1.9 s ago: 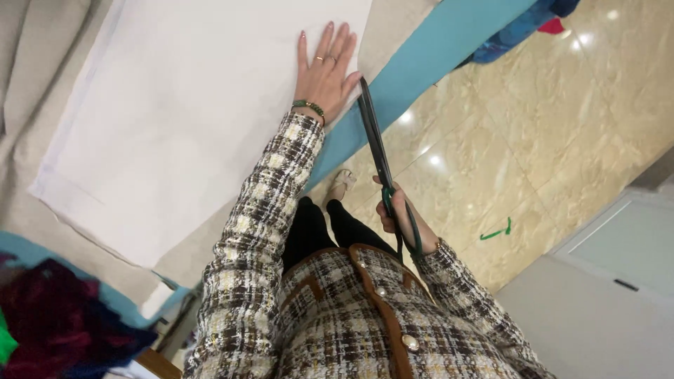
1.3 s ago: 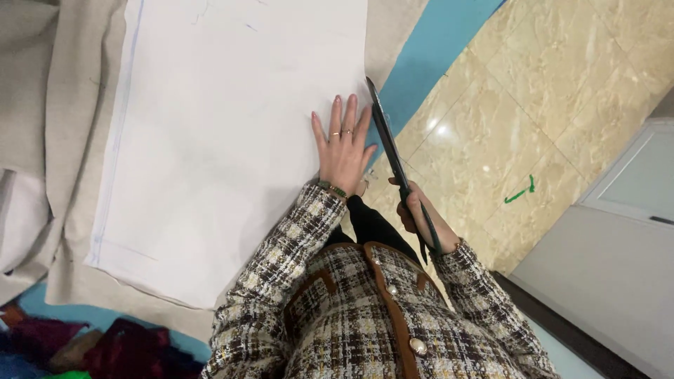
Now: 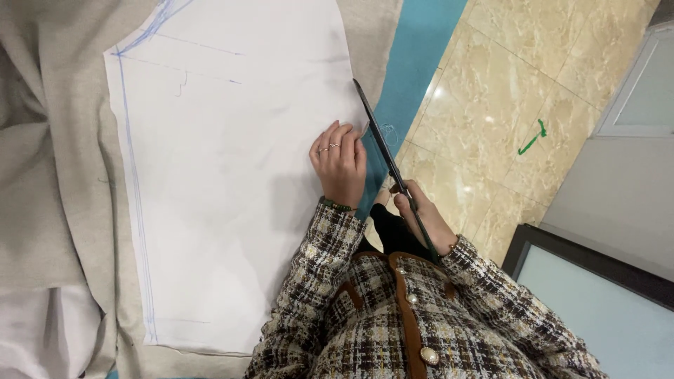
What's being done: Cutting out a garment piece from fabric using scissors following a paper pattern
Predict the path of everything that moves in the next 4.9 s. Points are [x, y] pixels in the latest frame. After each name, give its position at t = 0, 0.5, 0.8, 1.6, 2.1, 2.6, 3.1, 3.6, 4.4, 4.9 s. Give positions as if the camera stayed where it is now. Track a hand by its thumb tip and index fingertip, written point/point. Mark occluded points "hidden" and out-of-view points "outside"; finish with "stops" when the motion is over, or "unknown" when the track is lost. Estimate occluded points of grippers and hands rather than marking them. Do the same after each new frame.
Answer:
large dark tailor's scissors: [393, 171] [376, 153] [372, 149] [368, 126] [368, 123] [369, 128] [370, 104] [375, 103] [390, 84] [394, 55]
left hand: [358, 138]/[359, 136] [356, 139]/[357, 140] [356, 139]/[358, 140] [355, 140]/[357, 140] [353, 141]/[356, 141] [355, 140]/[358, 140] [355, 140]/[358, 140] [356, 141]/[358, 140] [359, 139]/[361, 138] [296, 27]/[282, 6]
right hand: [395, 191]/[389, 189] [376, 178]/[362, 177] [374, 173]/[359, 182] [363, 130]/[347, 142] [360, 127]/[349, 132] [368, 145]/[353, 156] [371, 127]/[362, 135] [376, 121]/[366, 133] [390, 89]/[384, 112] [402, 63]/[398, 85]

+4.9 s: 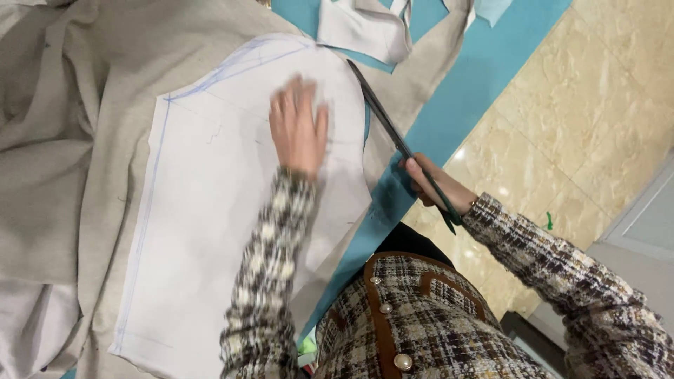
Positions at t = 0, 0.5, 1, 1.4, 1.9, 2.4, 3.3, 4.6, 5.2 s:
large dark tailor's scissors: [402, 147] [410, 140] [404, 120] [406, 108] [400, 98] [406, 91] [392, 65] [380, 29] [362, 13]
curled beige fabric scrap: [364, 32] [378, 9] [380, 17] stops
left hand: [323, 105]/[314, 86] outside [335, 79]/[313, 44] [342, 89]/[310, 57] [370, 140]/[334, 110] [366, 183]/[329, 159] [397, 122]/[354, 104] [375, 66]/[336, 43] [374, 60]/[327, 48]
right hand: [407, 158]/[402, 172] [416, 158]/[407, 168] [411, 136]/[401, 147] [414, 115]/[406, 132] [404, 109]/[396, 113] [412, 100]/[408, 109] [405, 76]/[404, 76] [404, 29]/[399, 35] [382, 10]/[385, 31]

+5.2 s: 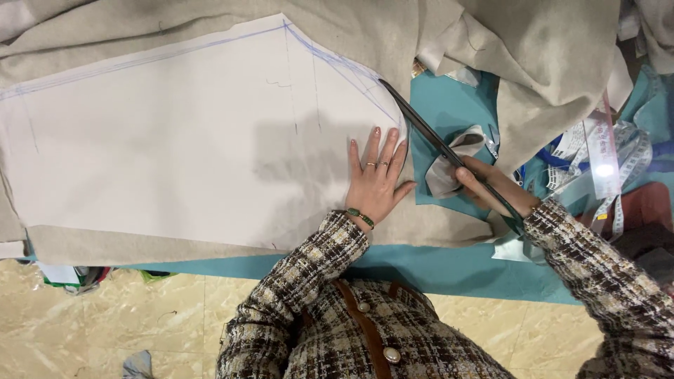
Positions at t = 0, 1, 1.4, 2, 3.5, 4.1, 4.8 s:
large dark tailor's scissors: [449, 154] [446, 122] [441, 109] [425, 105] [378, 98] [369, 93] [389, 92]
left hand: [419, 182]/[407, 139] [419, 179]/[407, 139] [420, 183]/[408, 140] [382, 144]/[377, 111] [316, 64]/[288, 19] [316, 64]/[287, 19] [256, 49]/[229, 29]
right hand: [459, 171]/[445, 178] [454, 137]/[446, 138] [448, 127]/[440, 133] [434, 121]/[434, 131] [382, 118]/[398, 129] [371, 114]/[381, 123] [398, 107]/[392, 121]

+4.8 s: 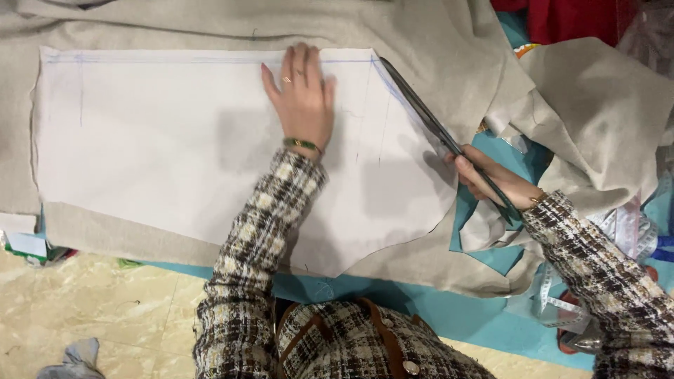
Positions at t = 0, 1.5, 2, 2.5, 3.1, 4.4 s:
large dark tailor's scissors: [449, 141] [462, 114] [460, 116] [460, 117] [462, 115] [424, 293]
large beige fabric: [258, 21] hidden hidden hidden [383, 115] [383, 115]
right hand: [458, 158]/[443, 167] [474, 135]/[453, 120] [472, 138]/[454, 122] [471, 138]/[454, 119] [476, 137]/[459, 120] [455, 320]/[427, 287]

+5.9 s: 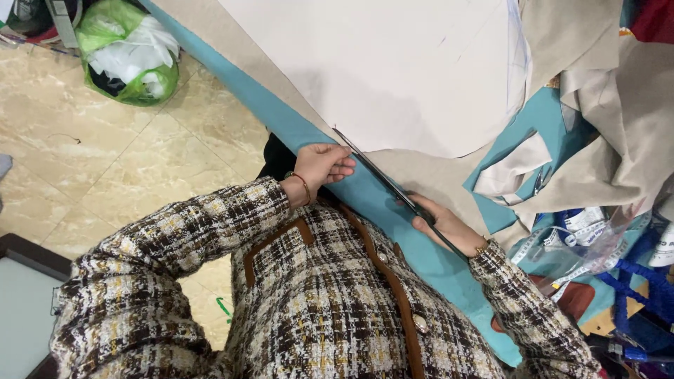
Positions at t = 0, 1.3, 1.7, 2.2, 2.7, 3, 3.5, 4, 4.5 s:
large dark tailor's scissors: [404, 197] [356, 141] [339, 120] [326, 105] [305, 85] [295, 68] [269, 39] [244, 7] outside
left hand: [350, 151]/[350, 153] [354, 158]/[354, 158] [354, 159]/[354, 161] [355, 162]/[354, 164] [356, 163]/[356, 164] [331, 156]/[335, 156] [208, 30]/outside [208, 40]/outside [205, 42]/outside
right hand: [400, 213]/[397, 191] [371, 155]/[362, 156] [352, 131]/[348, 138] [333, 117]/[335, 123] [315, 96]/[317, 114] [302, 75]/[306, 93] [272, 47]/[283, 76] [243, 20]/[264, 53] outside/[247, 24]

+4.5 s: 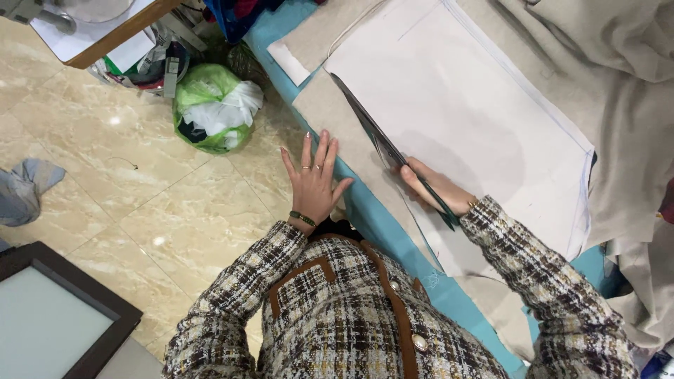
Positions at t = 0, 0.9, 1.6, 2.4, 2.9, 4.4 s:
large dark tailor's scissors: [394, 153] [399, 148] [598, 266] [628, 195] [620, 187] [622, 181]
left hand: [355, 177]/[336, 139] [356, 178]/[337, 141] [539, 173]/[560, 135] [561, 170]/[570, 129] [566, 172]/[571, 133] [560, 165]/[561, 122]
right hand: [402, 166]/[394, 174] [396, 165]/[397, 161] [600, 281]/[582, 271] [648, 216]/[607, 191] [640, 210]/[615, 186] [645, 204]/[611, 176]

